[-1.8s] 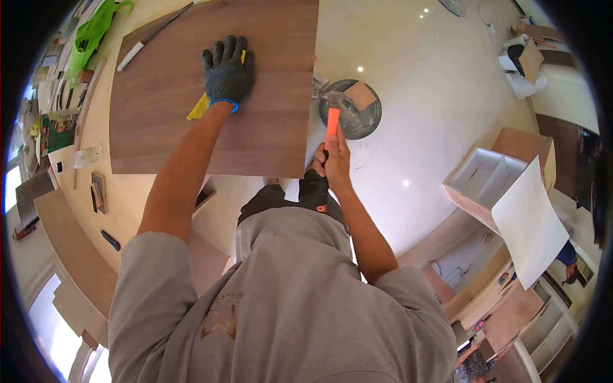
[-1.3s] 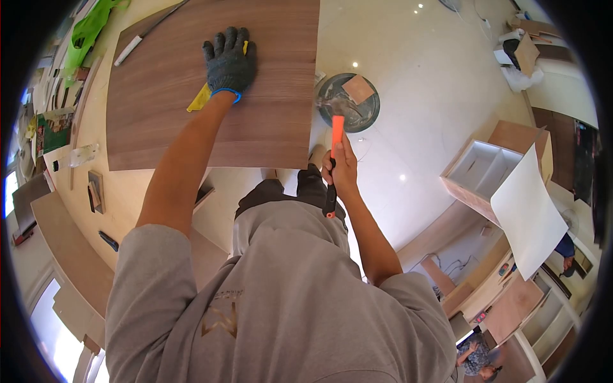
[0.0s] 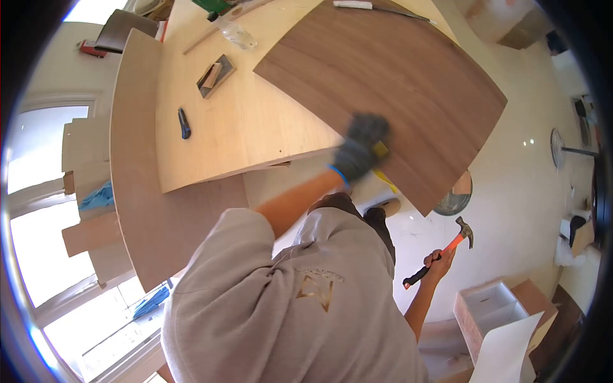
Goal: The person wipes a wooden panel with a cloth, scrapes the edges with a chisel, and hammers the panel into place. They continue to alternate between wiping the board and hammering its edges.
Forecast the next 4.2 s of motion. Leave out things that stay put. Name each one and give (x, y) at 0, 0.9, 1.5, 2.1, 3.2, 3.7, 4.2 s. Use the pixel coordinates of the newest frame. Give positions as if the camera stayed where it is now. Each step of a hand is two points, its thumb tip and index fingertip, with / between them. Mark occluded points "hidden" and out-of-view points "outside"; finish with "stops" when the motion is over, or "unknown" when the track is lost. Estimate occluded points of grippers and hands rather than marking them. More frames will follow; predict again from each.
brown wood-grain panel: (388, 96) (407, 81) (367, 66) (370, 97) (361, 91) stops
claw hammer with orange and black handle: (445, 252) (442, 253) (440, 258) (447, 249) (420, 220) (405, 246) (438, 188)
yellow cloth: (383, 170) (455, 175) (475, 125) (414, 230) (431, 103) (429, 106) (429, 126)
left hand: (384, 150)/(388, 126) (470, 147)/(472, 126) (488, 107)/(482, 99) (415, 230)/(422, 223) (414, 88)/(414, 73) (413, 89)/(412, 74) (417, 97)/(412, 76)
right hand: (451, 248)/(454, 241) (445, 252)/(449, 245) (445, 255)/(449, 249) (454, 247)/(456, 238) (422, 225)/(422, 210) (408, 247)/(411, 232) (440, 187)/(439, 173)

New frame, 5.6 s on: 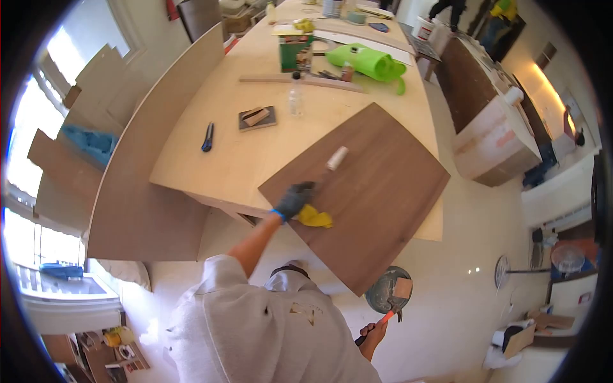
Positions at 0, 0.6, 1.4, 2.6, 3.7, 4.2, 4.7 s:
brown wood-grain panel: (362, 191) (362, 191) (362, 191) (360, 190) (344, 202) (349, 210) (349, 210)
claw hammer with orange and black handle: (379, 325) (368, 318) (362, 331) (360, 321) (331, 320) (349, 313) (340, 314)
yellow cloth: (313, 217) (237, 174) (207, 150) hidden hidden (396, 250) (395, 252)
long metal chisel with white handle: (326, 174) (271, 139) stops
blue and black utility knife: (208, 137) (208, 137) (215, 129) hidden hidden (266, 128) (266, 128)
left hand: (310, 188)/(314, 182) (307, 165)/(303, 147) (220, 140)/(214, 140) (418, 204)/(418, 194) (446, 203)/(448, 195) (388, 241)/(398, 229) (388, 242)/(398, 232)
right hand: (382, 320)/(385, 314) (368, 316)/(370, 312) (363, 327)/(366, 322) (363, 322)/(363, 315) (335, 322)/(335, 317) (353, 315)/(357, 307) (344, 317)/(349, 308)

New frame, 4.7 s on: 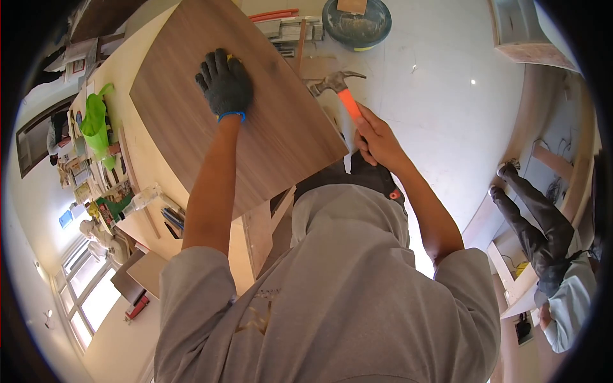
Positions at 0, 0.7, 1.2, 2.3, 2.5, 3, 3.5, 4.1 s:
claw hammer with orange and black handle: (357, 120) (386, 174) (340, 79) (329, 74) (332, 80) (336, 97) (340, 99) (302, 48)
right hand: (360, 116)/(350, 102) (387, 171)/(381, 153) (335, 73)/(327, 63) (322, 68)/(315, 59) (328, 76)/(319, 67) (335, 86)/(327, 74) (337, 89)/(330, 78) (298, 36)/(293, 31)

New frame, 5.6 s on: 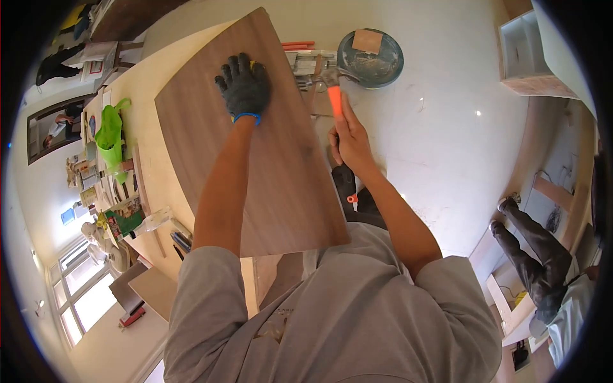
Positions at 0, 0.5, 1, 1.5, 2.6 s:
claw hammer with orange and black handle: (339, 120) (320, 81) (308, 46) (309, 53) hidden
right hand: (338, 118)/(340, 97) (321, 71)/(324, 55) (303, 35)/(305, 24) (304, 44)/(303, 31) unknown

